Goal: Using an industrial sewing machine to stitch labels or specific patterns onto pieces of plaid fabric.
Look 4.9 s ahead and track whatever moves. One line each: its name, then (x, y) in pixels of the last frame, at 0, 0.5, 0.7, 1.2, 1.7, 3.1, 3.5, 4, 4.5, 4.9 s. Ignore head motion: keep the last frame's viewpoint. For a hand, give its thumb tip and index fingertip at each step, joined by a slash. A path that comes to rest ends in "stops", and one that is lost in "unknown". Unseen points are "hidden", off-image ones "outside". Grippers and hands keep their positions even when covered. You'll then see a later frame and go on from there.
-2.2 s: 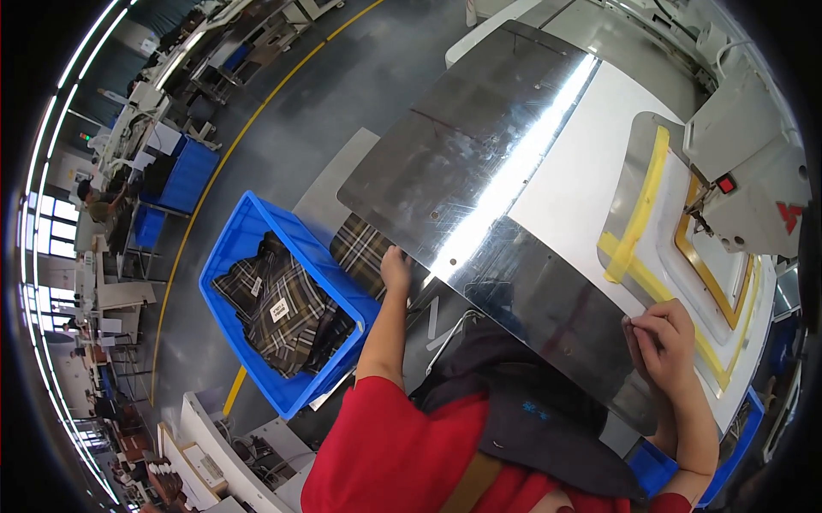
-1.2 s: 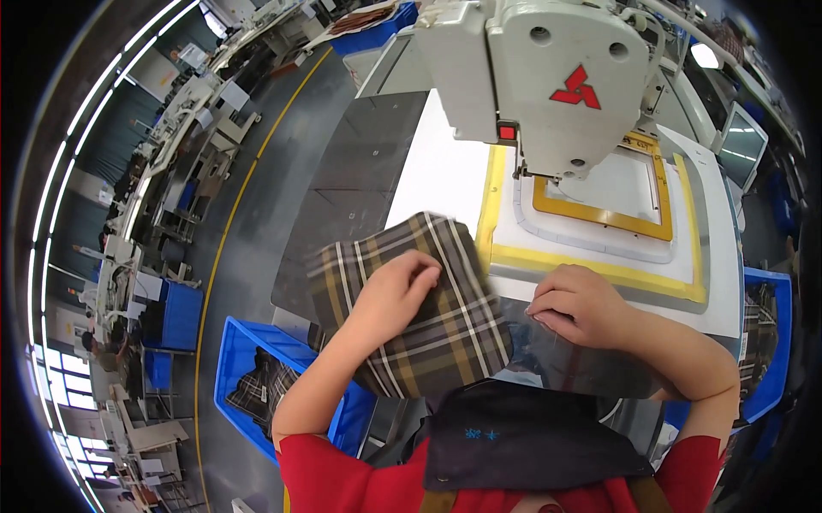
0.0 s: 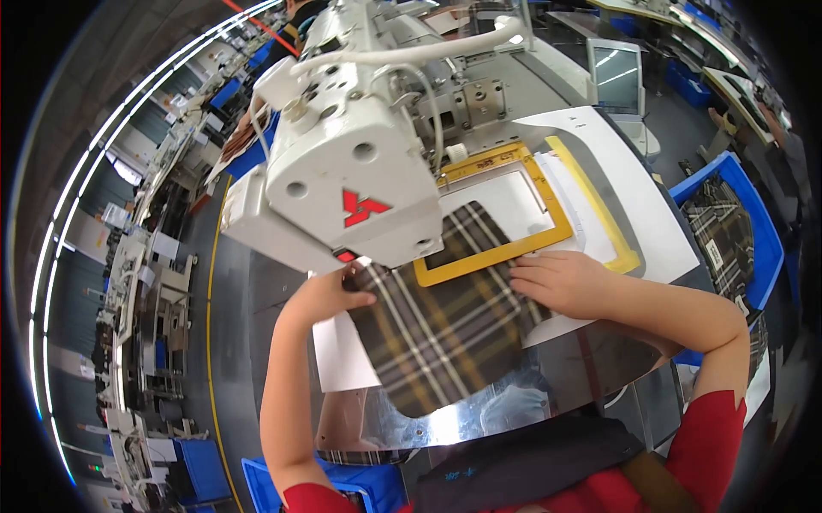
plain plaid fabric panel: (443, 314) (498, 283) (483, 264) (482, 248) (488, 230) (488, 230) (488, 230) (488, 230) hidden hidden
plaid piece with white label: hidden hidden hidden hidden hidden (732, 250) (706, 251) (627, 181) (487, 233) (484, 232)
left hand: (372, 289)/(367, 267) (392, 255)/(388, 233) unknown
right hand: (537, 295)/(515, 285) (557, 195)/(555, 188) (532, 170)/(536, 170) (527, 166)/(527, 161) (563, 202)/(560, 191) (579, 285)/(577, 272) (718, 251)/(724, 246) (681, 179)/(675, 168) (475, 193)/(481, 187) (468, 197)/(471, 190)

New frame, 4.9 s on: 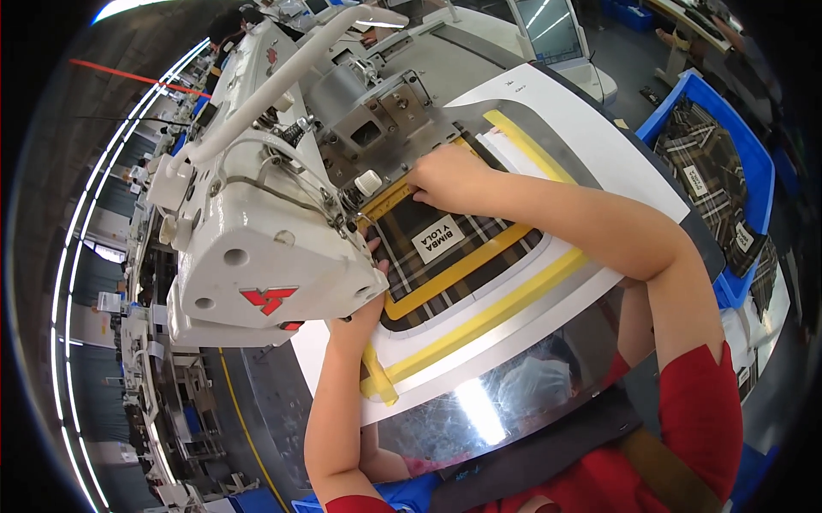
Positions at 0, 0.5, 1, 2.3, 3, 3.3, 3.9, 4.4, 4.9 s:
plaid piece with white label: (437, 240) (433, 230) (423, 230) (427, 217) (446, 287) (448, 310) (464, 301) stops
left hand: (382, 264)/(375, 242) (386, 272)/(378, 245) (388, 275)/(383, 251) (386, 260)/(387, 239) (380, 285)/(378, 266) (381, 298)/(370, 280) (448, 336)/(435, 302) (463, 325)/(445, 279) (456, 323)/(442, 287)
right hand: (421, 198)/(423, 189) (431, 299)/(417, 283) (434, 307)/(414, 293) (437, 285)/(428, 273) (420, 267)/(405, 253) (431, 290)/(415, 275) (507, 266)/(491, 240) (520, 258)/(507, 228) (521, 255)/(509, 228)

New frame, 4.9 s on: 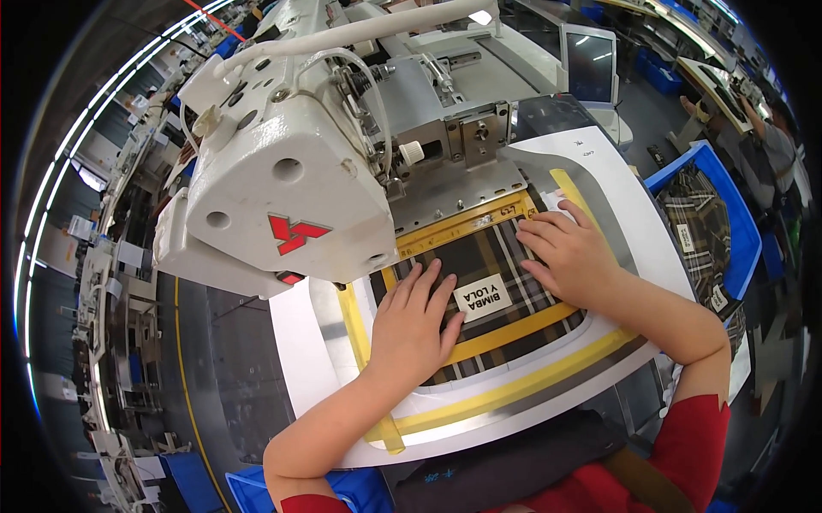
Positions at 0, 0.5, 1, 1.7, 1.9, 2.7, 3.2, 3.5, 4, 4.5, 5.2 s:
plaid piece with white label: (478, 291) (477, 293) (464, 299) (465, 294) (454, 300) (439, 296) (433, 301) (427, 299) (410, 276) (383, 266) (378, 265)
left hand: (455, 315)/(451, 276) (453, 315)/(450, 279) (439, 320)/(434, 287) (471, 305)/(460, 269) (486, 299)/(477, 263) (490, 309)/(493, 284) (486, 343)/(486, 316) (483, 343)/(481, 312) (472, 315)/(464, 284) (457, 292)/(436, 258) (441, 304)/(427, 268)
right hand: (528, 263)/(523, 236) (529, 265)/(522, 239) (515, 275)/(507, 248) (501, 281)/(494, 252) (499, 285)/(490, 255) (522, 328)/(511, 308) (517, 328)/(504, 309) (515, 322)/(501, 303) (504, 293)/(487, 274) (484, 264)/(466, 246) (471, 272)/(463, 237)

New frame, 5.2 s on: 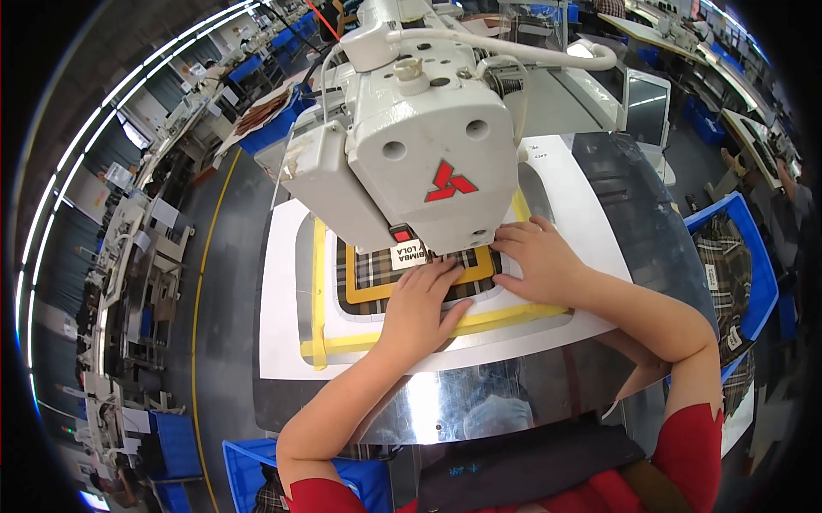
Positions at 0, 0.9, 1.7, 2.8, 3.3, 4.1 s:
plaid piece with white label: (411, 256) (473, 230) (539, 220) (293, 484) hidden hidden
left hand: (466, 303)/(458, 266) (458, 321)/(460, 310) (462, 337)/(472, 319) (297, 477)/(278, 469) (411, 317)/(417, 308) (485, 304)/(494, 298)
right hand: (499, 278)/(496, 244) (562, 265)/(554, 231) (616, 208)/(619, 207) (606, 346)/(597, 339) (758, 373)/(759, 366) (707, 360)/(707, 366)

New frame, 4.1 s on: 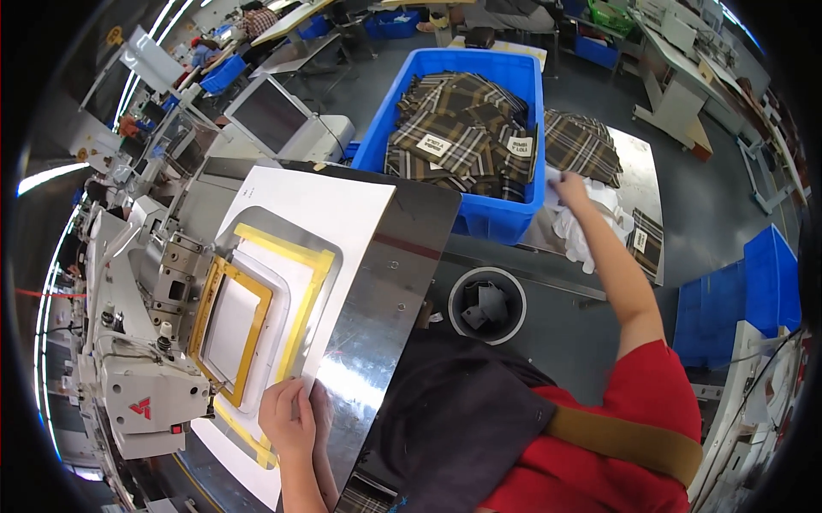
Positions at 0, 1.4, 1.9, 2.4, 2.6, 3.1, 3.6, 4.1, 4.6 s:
white rounded strip: (560, 192) (283, 405) (256, 371) (254, 366) (257, 356) (261, 341) (256, 343) hidden hidden
plain plaid fabric panel: (366, 496) hidden hidden hidden hidden hidden hidden hidden outside
left hand: (299, 391)/(297, 384) (283, 417)/(281, 420) (290, 391)/(258, 377) (290, 391)/(257, 376) (290, 394)/(258, 378) (289, 396)/(256, 380) (295, 399)/(270, 385) outside (380, 491)/(376, 494)
right hand: (543, 180)/(551, 181) (284, 408)/(290, 392) (257, 368)/(264, 347) (257, 370)/(263, 344) (263, 340)/(271, 316) (275, 302)/(275, 277) (268, 303)/(274, 292) (316, 349)/(305, 341) (355, 378)/(337, 383)

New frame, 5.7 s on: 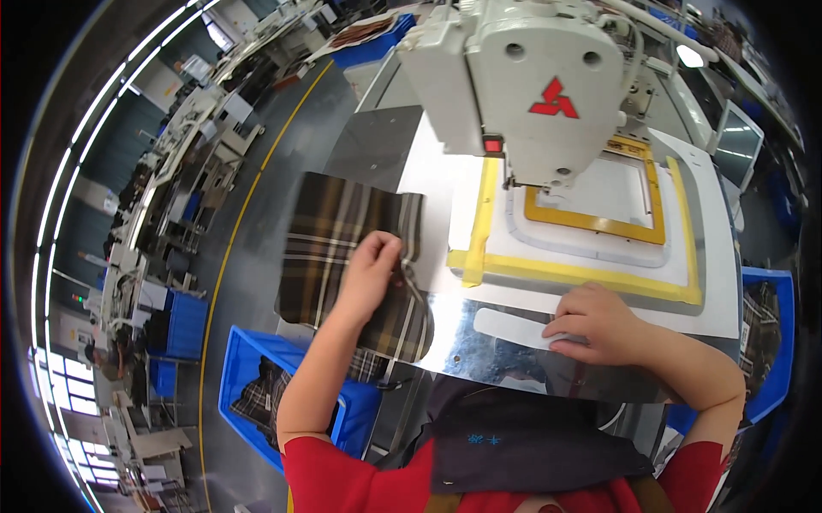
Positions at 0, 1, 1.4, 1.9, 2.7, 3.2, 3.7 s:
plain plaid fabric panel: (353, 267) (455, 247) (528, 244) (582, 242) (597, 201) (602, 203) (598, 208)
left hand: (391, 238)/(395, 246) (484, 171)/(484, 147) (464, 191)/(463, 167) (497, 176)/(501, 164) (489, 239)/(490, 218) (531, 302)/(545, 256) (526, 300)/(539, 261)
right hand: (557, 346)/(554, 335) (513, 269)/(496, 245) (607, 285)/(598, 256) (667, 212)/(667, 203) (660, 257)/(660, 243) (630, 294)/(638, 276) (627, 295)/(638, 283)

